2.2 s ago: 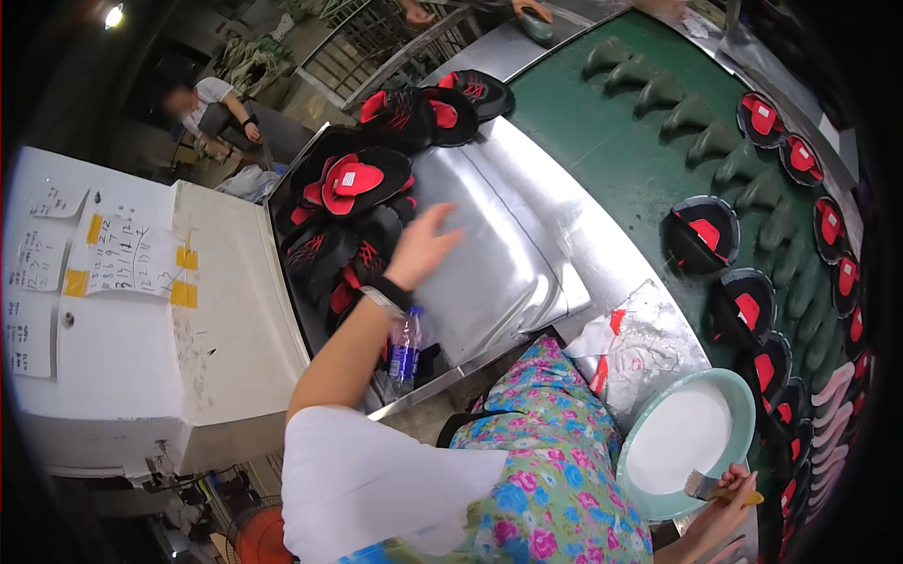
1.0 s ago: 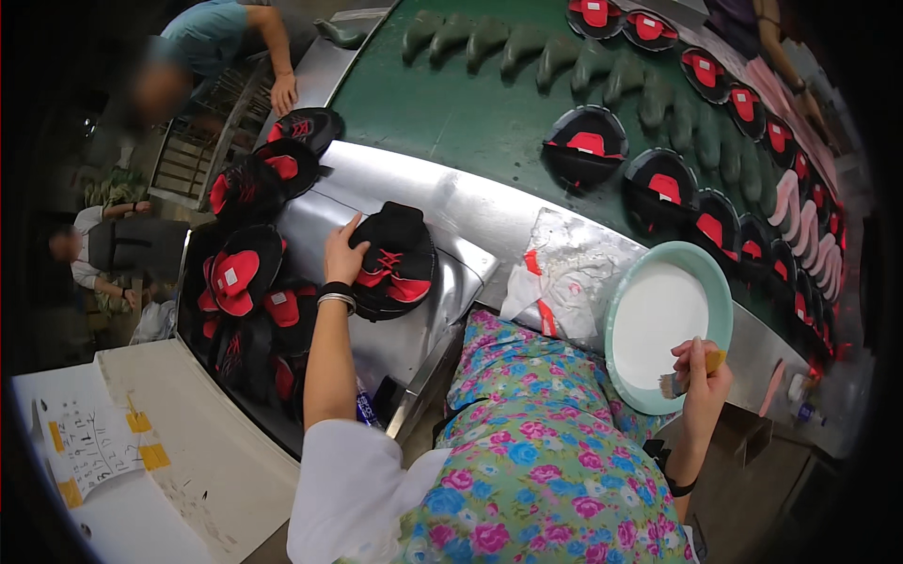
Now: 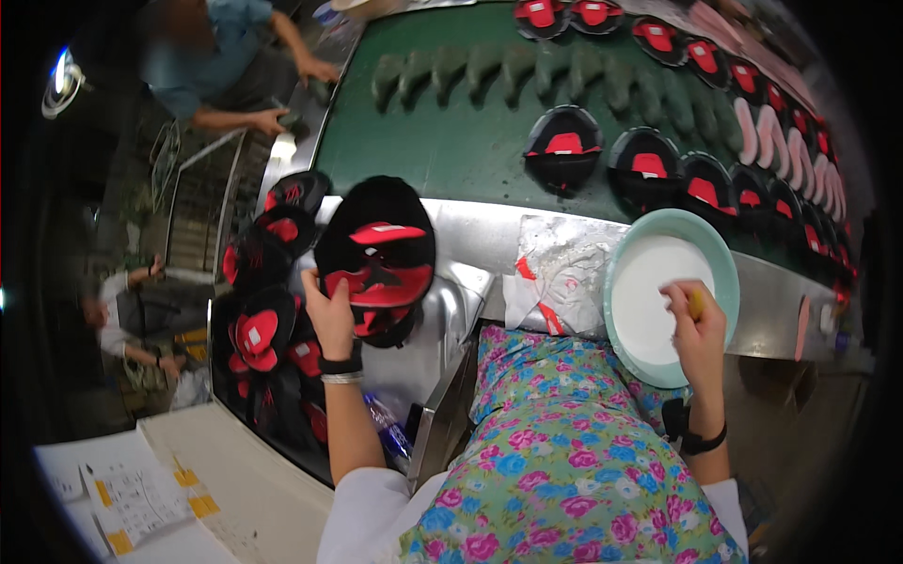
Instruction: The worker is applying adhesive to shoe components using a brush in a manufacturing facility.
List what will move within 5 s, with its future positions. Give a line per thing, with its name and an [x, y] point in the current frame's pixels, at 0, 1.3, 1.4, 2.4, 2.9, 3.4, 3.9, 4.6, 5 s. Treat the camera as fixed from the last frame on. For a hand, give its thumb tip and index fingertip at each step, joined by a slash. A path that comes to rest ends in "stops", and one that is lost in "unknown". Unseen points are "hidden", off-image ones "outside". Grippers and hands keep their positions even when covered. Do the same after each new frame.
yellow-handled brush: [691, 307] [708, 338] [705, 331] [658, 299] [630, 365] [661, 289] [616, 292] [644, 294] [631, 299]
black and red shoe upper: [375, 251] [537, 339] [540, 350] [580, 334] [553, 288] [515, 290] [539, 340] [478, 143] [502, 142]
left hand: [342, 283]/[325, 260] [494, 347]/[490, 308] [497, 354]/[498, 319] [550, 337]/[557, 302] [521, 301]/[523, 268] [495, 273]/[517, 269] [518, 310]/[537, 307] [470, 168]/[454, 149] [411, 217]/[410, 205]
right hand: [677, 289]/[672, 292] [687, 323]/[683, 312] [693, 318]/[691, 310] [656, 309]/[661, 301] [633, 357]/[635, 363] [653, 297]/[655, 287] [608, 295]/[611, 293] [659, 278]/[651, 292] [655, 272]/[642, 290]

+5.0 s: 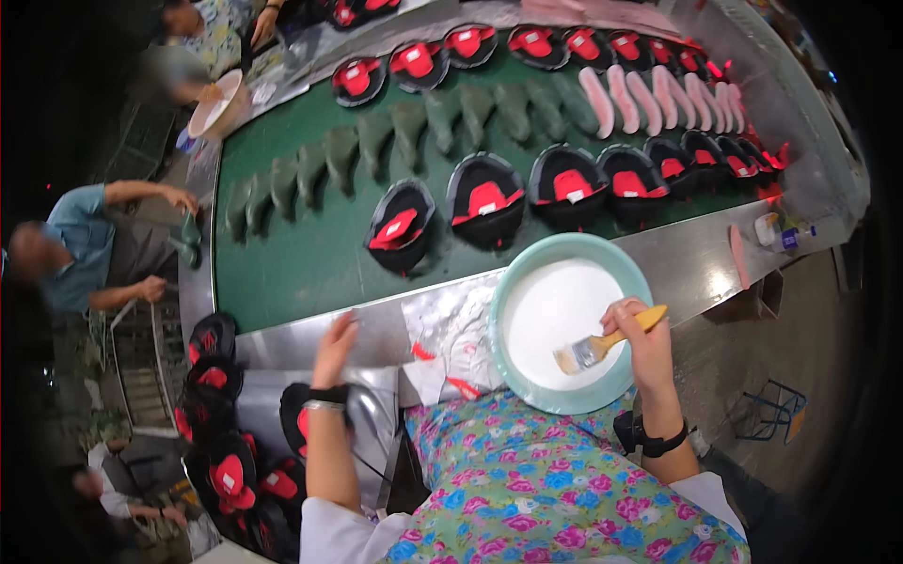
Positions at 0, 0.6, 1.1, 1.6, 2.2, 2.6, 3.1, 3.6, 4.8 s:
yellow-handled brush: [607, 341] [550, 382] [512, 406] [504, 427] [570, 340] [564, 335] [545, 331] [514, 405] [523, 365]
black and red shoe upper: [296, 419] [331, 354] [378, 322] [374, 354] [410, 456] [415, 405] [449, 373] [415, 344] [431, 405]
left hand: [351, 330]/[345, 316] [316, 399]/[308, 381] [366, 396]/[361, 362] [405, 406]/[387, 387] [410, 462]/[401, 422] [407, 427]/[399, 394] [433, 390]/[430, 358] [397, 364]/[388, 334] [388, 388]/[404, 373]
right hand: [621, 307]/[613, 328] [516, 382]/[511, 364] [489, 422]/[473, 412] [495, 436]/[484, 419] [565, 342]/[569, 339] [558, 337]/[560, 330] [536, 340]/[539, 329] [503, 409]/[512, 404] [519, 353]/[528, 365]

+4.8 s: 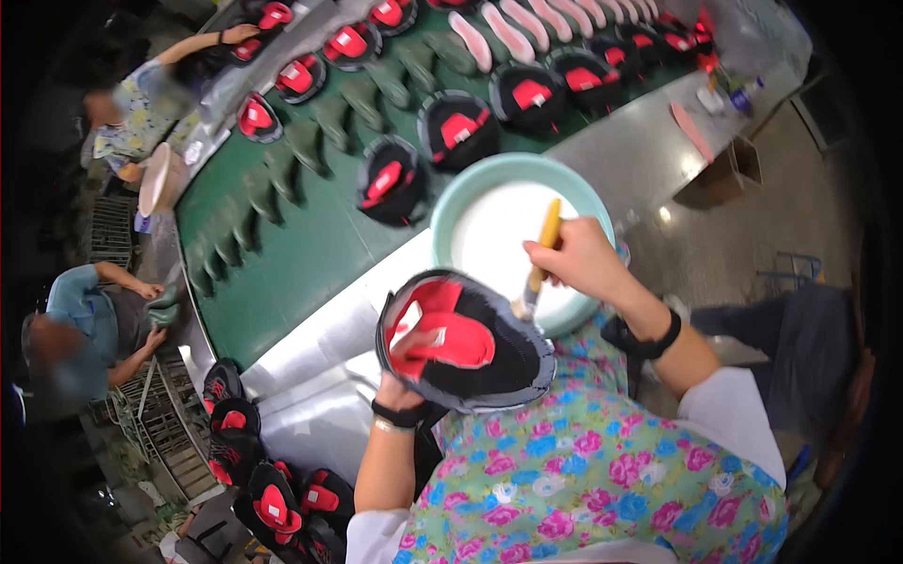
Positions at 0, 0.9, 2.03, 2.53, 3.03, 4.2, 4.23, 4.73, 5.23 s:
yellow-handled brush: [539, 261] [503, 242] [462, 323] [461, 316] [485, 323] [401, 387] [401, 385] [383, 462] [500, 313]
black and red shoe upper: [464, 341] [349, 224] stops
black and red shoe upper: [275, 503] [275, 503] [275, 503] [252, 500] [220, 494] [336, 309] [335, 312] [310, 394] [416, 419]
left hand: [416, 339]/[427, 320] [329, 287]/[339, 275] [259, 539]/[242, 539] unknown
right hand: [530, 249]/[544, 260] [505, 217]/[503, 230] [440, 298]/[437, 301] [429, 319]/[430, 317] [458, 300]/[456, 307] [380, 400]/[345, 379] [386, 394]/[352, 376] [384, 478]/[355, 465] [477, 310]/[492, 313]

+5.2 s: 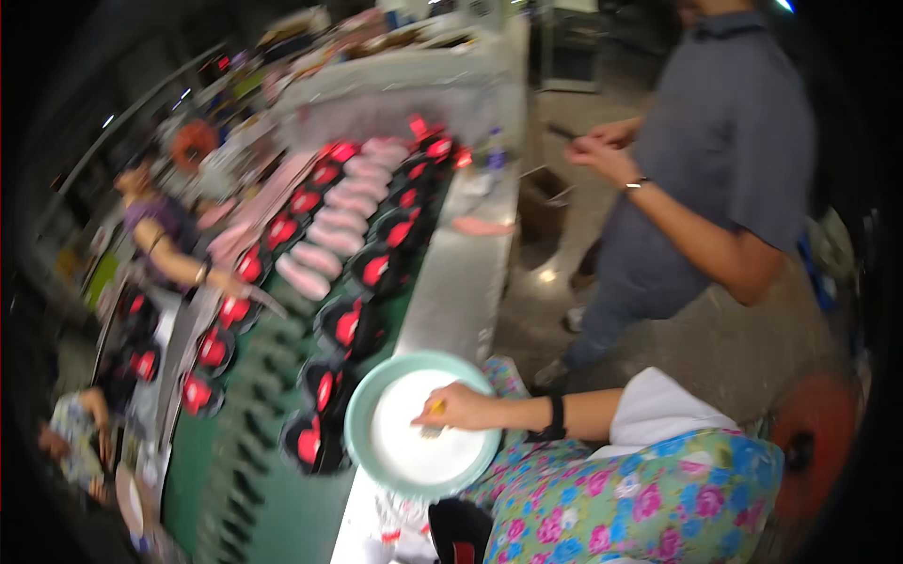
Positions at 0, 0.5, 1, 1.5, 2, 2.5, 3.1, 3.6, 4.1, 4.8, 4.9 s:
yellow-handled brush: [435, 416] [441, 411] [439, 417] [417, 435] [447, 501] [387, 466] outside [412, 502] [395, 520] [378, 539] [381, 541]
black and red shoe upper: [461, 536] [431, 553] [423, 523] [418, 513] [389, 515] [406, 540] outside outside [299, 504] [304, 497] [304, 497]
left hand: [373, 528]/[360, 515] outside [407, 553]/[399, 543] [407, 543]/[389, 525] [406, 544]/[367, 531] [389, 563]/[374, 547] outside/[383, 547] outside [330, 526]/[325, 521] unknown
right hand: [417, 424]/[433, 421] [441, 415]/[439, 409] [439, 420]/[434, 415] [412, 438]/[414, 428] [440, 505]/[448, 492] [392, 473]/[390, 463] outside [398, 499]/[412, 495] [387, 511]/[390, 512] [351, 525]/[347, 525] [352, 529]/[349, 528]

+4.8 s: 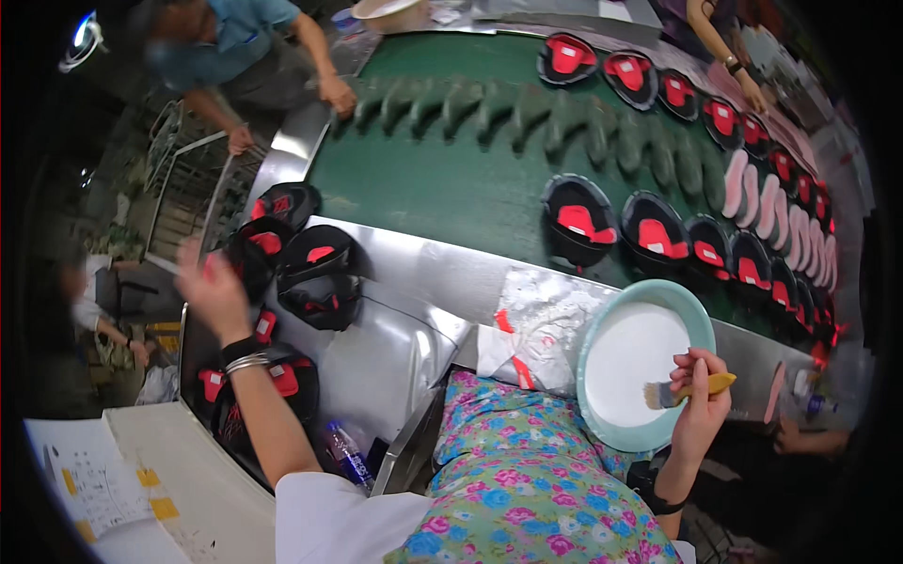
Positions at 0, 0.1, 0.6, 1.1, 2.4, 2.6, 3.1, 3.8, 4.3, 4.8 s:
yellow-handled brush: [687, 389] [685, 393] [676, 402] [623, 422] [645, 382] [633, 381] [620, 399] [639, 377] [606, 374] [628, 363]
black and red shoe upper: [316, 257] [316, 257] [277, 195] [479, 240] [482, 395] [515, 374] [524, 342] [499, 343] [517, 394] [484, 199]
left hand: [221, 255]/[203, 246] [281, 252]/[271, 239] [247, 203]/[252, 201] [463, 346]/[472, 335] [482, 418]/[497, 397] [509, 393]/[523, 376] [516, 359]/[519, 330] [484, 332]/[505, 321] [503, 366]/[518, 368] [467, 222]/[470, 207]
right hand: [703, 362]/[695, 352] [697, 363]/[689, 352] [677, 377]/[670, 367] [598, 395]/[615, 363] [639, 386]/[647, 380] [631, 394]/[641, 379] [622, 393]/[622, 403] [629, 383]/[635, 374] [598, 371]/[609, 374] [639, 351]/[636, 359]

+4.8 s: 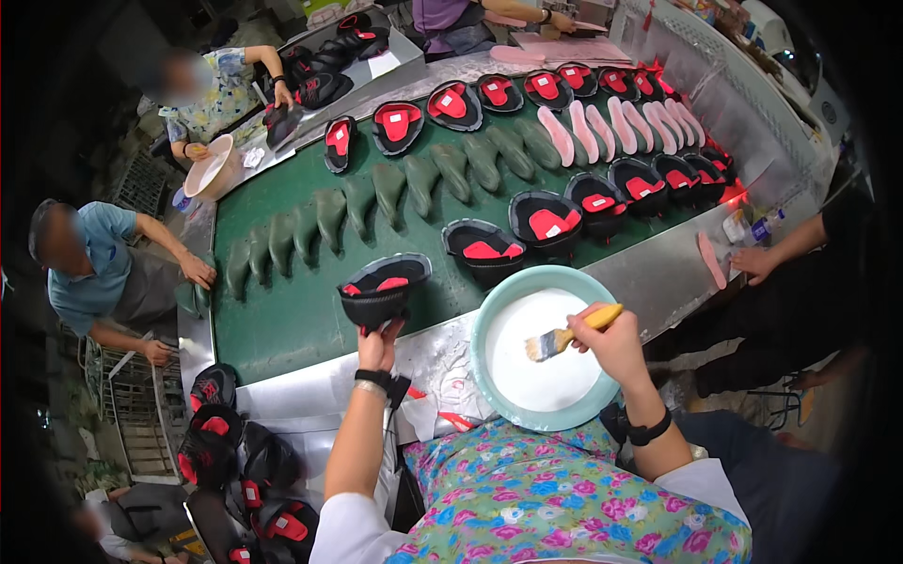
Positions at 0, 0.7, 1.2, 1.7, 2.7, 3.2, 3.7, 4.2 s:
yellow-handled brush: [571, 333] [562, 340] [558, 359] [542, 376] [478, 430] [447, 446] [460, 455] [475, 465]
black and red shoe upper: [384, 289] [402, 271] stops
black and red shoe upper: [267, 455] [267, 455] hidden hidden hidden [376, 310] [387, 339] [337, 387]
left hand: [381, 315]/[377, 301] [278, 426]/[263, 419] [332, 410]/[307, 367] [340, 428]/[323, 382] [312, 453]/[308, 426] [336, 450]/[322, 424] [388, 435]/[384, 415] [385, 464]/[384, 446]
right hand: [573, 319]/[576, 326] [557, 309]/[551, 325] [550, 359]/[544, 363] [529, 376]/[523, 376] [441, 437]/[431, 414] [411, 470]/[399, 441] [409, 514]/[386, 466] [456, 491]/[459, 472]

